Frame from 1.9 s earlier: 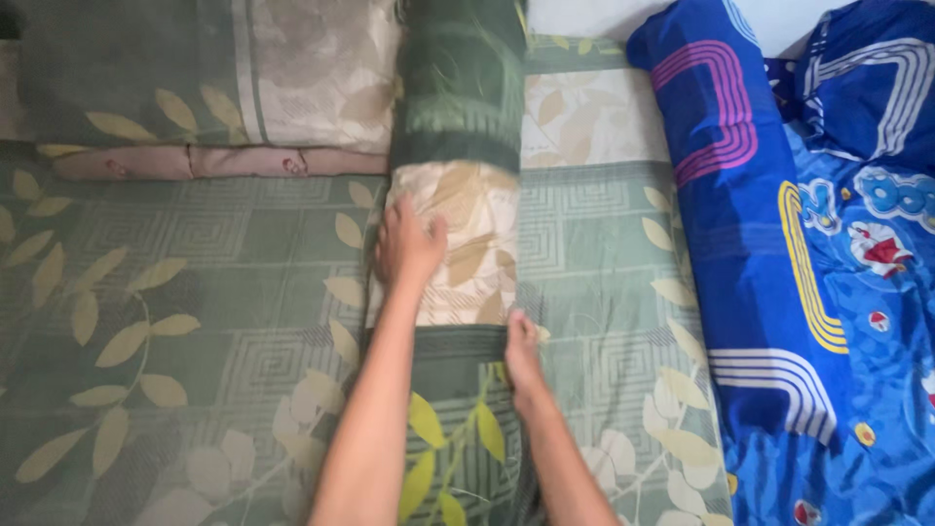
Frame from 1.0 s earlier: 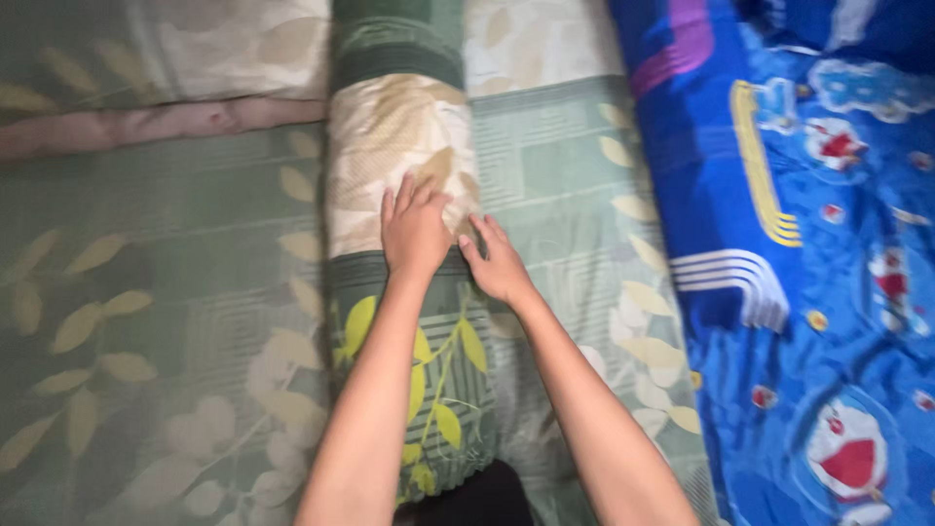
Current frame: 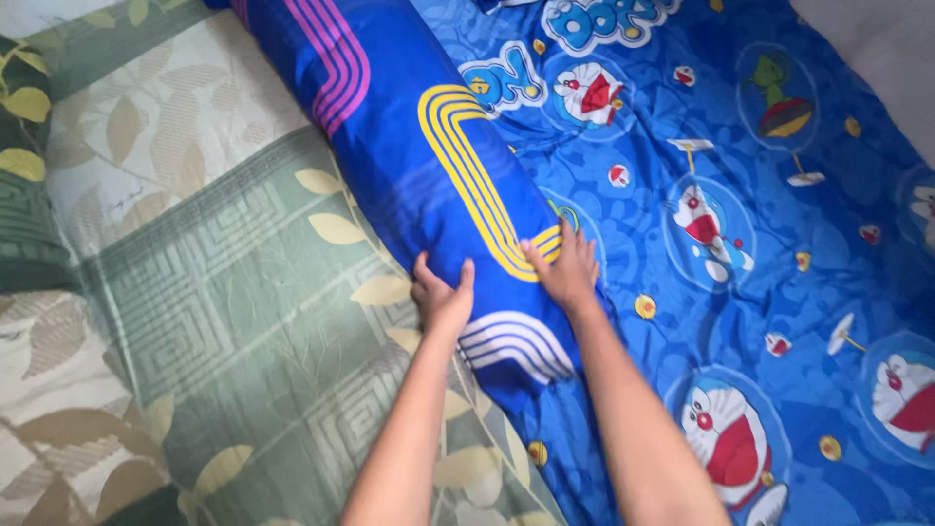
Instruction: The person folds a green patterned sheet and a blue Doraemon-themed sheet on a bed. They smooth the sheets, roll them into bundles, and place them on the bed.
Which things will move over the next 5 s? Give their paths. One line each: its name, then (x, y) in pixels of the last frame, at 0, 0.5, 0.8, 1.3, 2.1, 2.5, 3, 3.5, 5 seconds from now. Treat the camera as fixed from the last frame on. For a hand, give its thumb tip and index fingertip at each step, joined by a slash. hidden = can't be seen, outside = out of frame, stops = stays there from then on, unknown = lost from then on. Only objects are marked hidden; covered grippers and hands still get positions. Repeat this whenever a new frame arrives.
blue bolster with colored stripes: (413, 139) (398, 139) (342, 138) (144, 205) (177, 231) (131, 268) stops
blue Doraemon bed sheet: (738, 300) (738, 300) (738, 300) (738, 300) (738, 300) (694, 310) (686, 315) (673, 314) (599, 258)
left hand: (469, 265)/(419, 255) (451, 269)/(412, 255) (326, 283)/(311, 259) (140, 365)/(113, 358) (275, 319)/(274, 292) (435, 276)/(437, 261) (441, 249)/(433, 235) (431, 247)/(428, 223) (309, 43)/(309, 31)
right hand: (524, 245)/(569, 219) (495, 251)/(530, 252) (414, 269)/(440, 252) (246, 326)/(267, 308) (337, 310)/(344, 290) (472, 318)/(500, 303) (436, 313)/(434, 311) (443, 293)/(444, 298) (351, 129)/(363, 136)

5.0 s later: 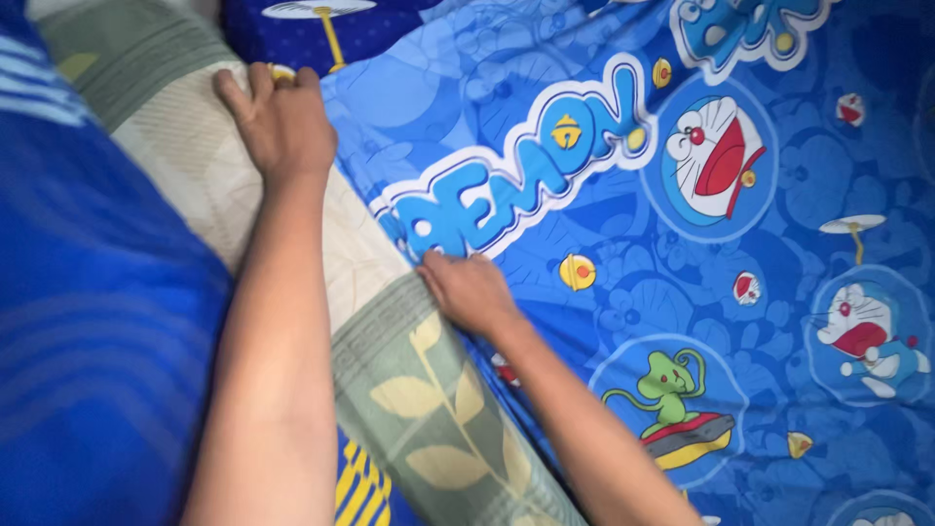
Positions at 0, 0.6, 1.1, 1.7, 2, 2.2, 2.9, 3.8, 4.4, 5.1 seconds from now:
blue Doraemon bed sheet: (760, 394) (732, 312) (708, 216) (726, 191) (731, 204) (691, 227) (553, 236) (532, 204) (573, 202) (590, 222)
left hand: (306, 108)/(301, 86) (315, 73)/(298, 69) (302, 66)/(253, 30) (310, 72)/(270, 22) (294, 40)/(275, 28) outside outside outside outside (238, 29)/(241, 31)
right hand: (419, 276)/(434, 277) (387, 245)/(426, 249) (377, 207)/(430, 253) (355, 197)/(412, 235) (352, 200)/(412, 240) (369, 190)/(414, 250) (258, 53)/(284, 58) (228, 10)/(251, 23) (278, 2)/outside (303, 18)/outside

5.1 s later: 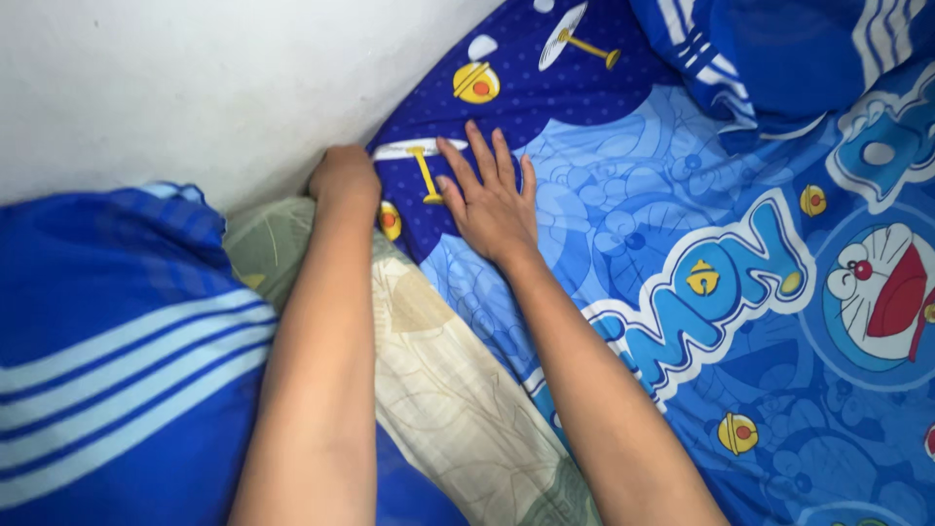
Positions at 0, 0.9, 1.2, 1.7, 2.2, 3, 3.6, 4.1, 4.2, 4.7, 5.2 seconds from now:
blue pillow with colored stripes: (804, 58) (804, 58) (804, 58) (804, 58) (804, 58) (753, 101) (858, 82) (835, 242) (855, 240) (907, 394) outside
blue Doraemon bed sheet: (782, 409) (854, 423) outside (836, 341) (867, 337) outside stops
left hand: (358, 170)/(358, 168) (429, 154)/(372, 179) (543, 259)/(494, 184) (523, 196)/(461, 164) (530, 217)/(473, 186) (534, 197)/(475, 164) (689, 277)/(618, 237) (761, 394)/(678, 356) (781, 409)/(718, 371) outside unknown
right hand: (442, 184)/(444, 141) (440, 185)/(440, 141) (579, 135)/(558, 115) (562, 32)/(580, 55) (513, 49)/(538, 13) outside (920, 353)/(891, 379) outside/(901, 415) outside/(911, 398) outside outside

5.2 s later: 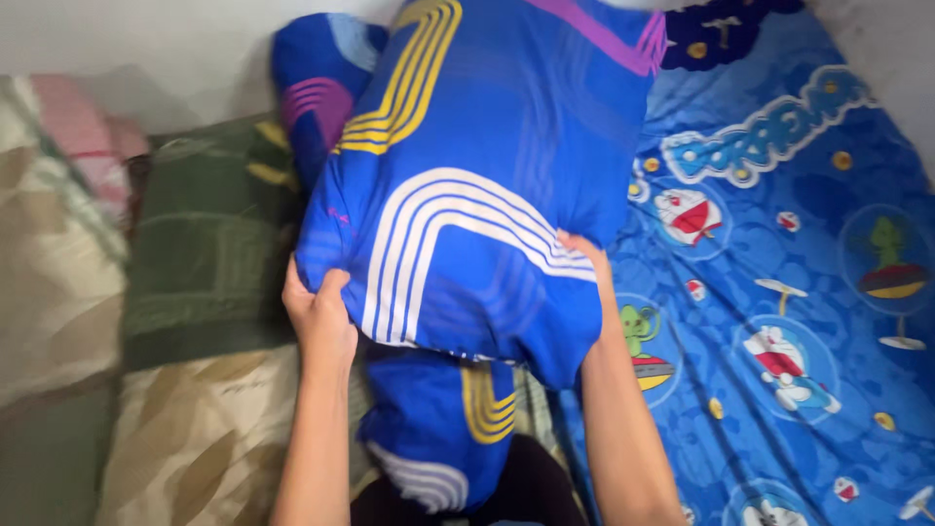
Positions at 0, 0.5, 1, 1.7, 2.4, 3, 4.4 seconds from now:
blue bolster with colored stripes: (424, 373) (424, 373) (424, 373) (398, 305) (389, 261) (389, 261) hidden
blue pillow with colored stripes: (489, 168) (228, 246) (287, 174) (287, 174) (287, 174) (287, 174) hidden
blue Doraemon bed sheet: (782, 365) (782, 365) (782, 365) (782, 365) (756, 419) (735, 424) (723, 425)
left hand: (343, 274)/(323, 235) (88, 351)/(13, 344) (395, 404)/(405, 384) (430, 413)/(430, 392) (523, 325)/(530, 318) (521, 305)/(513, 301) (656, 266)/(651, 223)
right hand: (564, 239)/(553, 240) (324, 288)/(346, 270) (422, 434)/(483, 386) (484, 431)/(483, 407) (560, 378)/(566, 373) (536, 378)/(534, 377) (736, 287)/(746, 304)

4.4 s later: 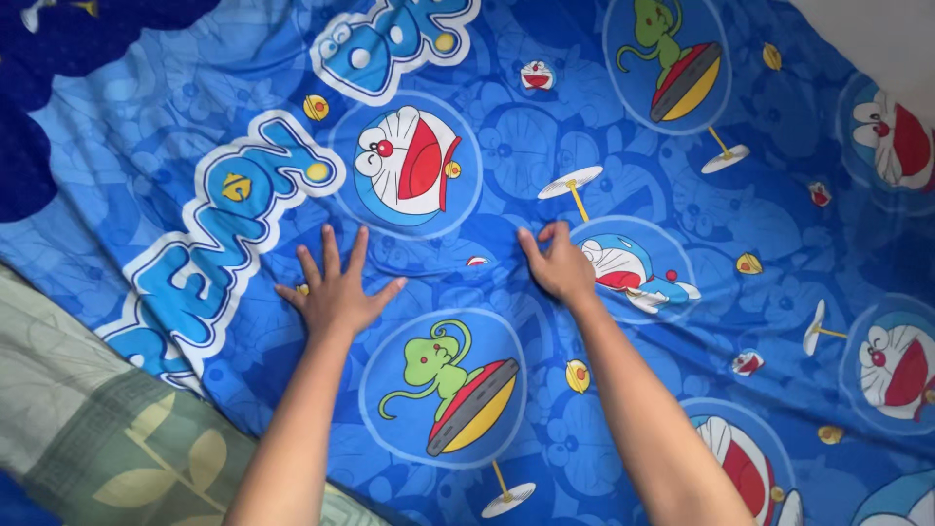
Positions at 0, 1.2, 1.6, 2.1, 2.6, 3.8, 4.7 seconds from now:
blue Doraemon bed sheet: (621, 329) (546, 257) (505, 221) (516, 189) (484, 101) (365, 55) (319, 16)
left hand: (404, 291)/(363, 233) (359, 173)/(335, 128) (346, 136)/(330, 96) (340, 63)/(303, 6) (315, 36)/outside outside outside
right hand: (520, 241)/(548, 246) (438, 81)/(455, 80) (404, 43)/(423, 46) (407, 54)/(432, 49) (378, 5)/outside outside outside

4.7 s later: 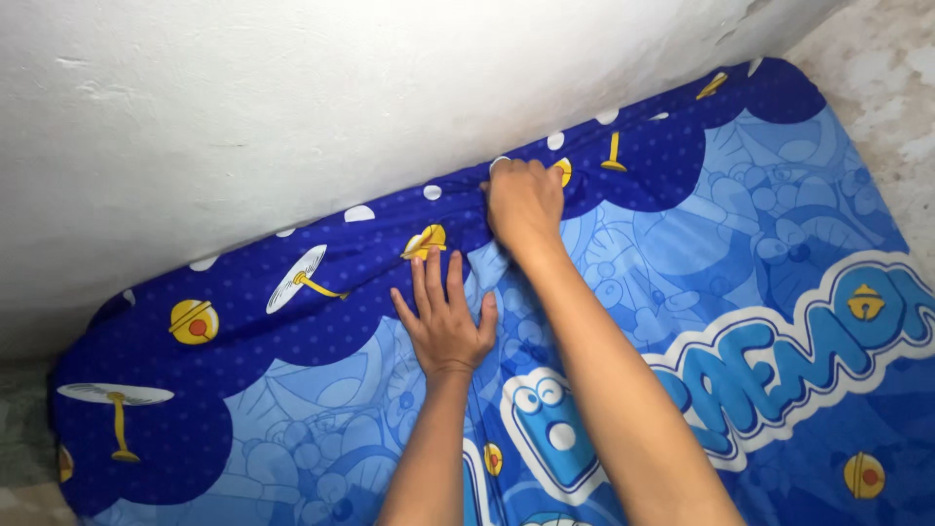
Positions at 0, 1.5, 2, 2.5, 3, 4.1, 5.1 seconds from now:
blue Doraemon bed sheet: (570, 416) (529, 436) (525, 430) (569, 413) (586, 395) (627, 428) (710, 399)
left hand: (487, 292)/(451, 252) (342, 245)/(321, 256) (391, 248)/(390, 230) (518, 220)/(504, 175) (529, 239)/(526, 184) (550, 223)/(561, 188) (643, 297)/(644, 243)
right hand: (488, 186)/(505, 177) (408, 212)/(441, 198) (428, 209)/(438, 195) (631, 121)/(661, 117) (619, 133)/(627, 117) (749, 115)/(776, 117) (794, 71)/(790, 71)

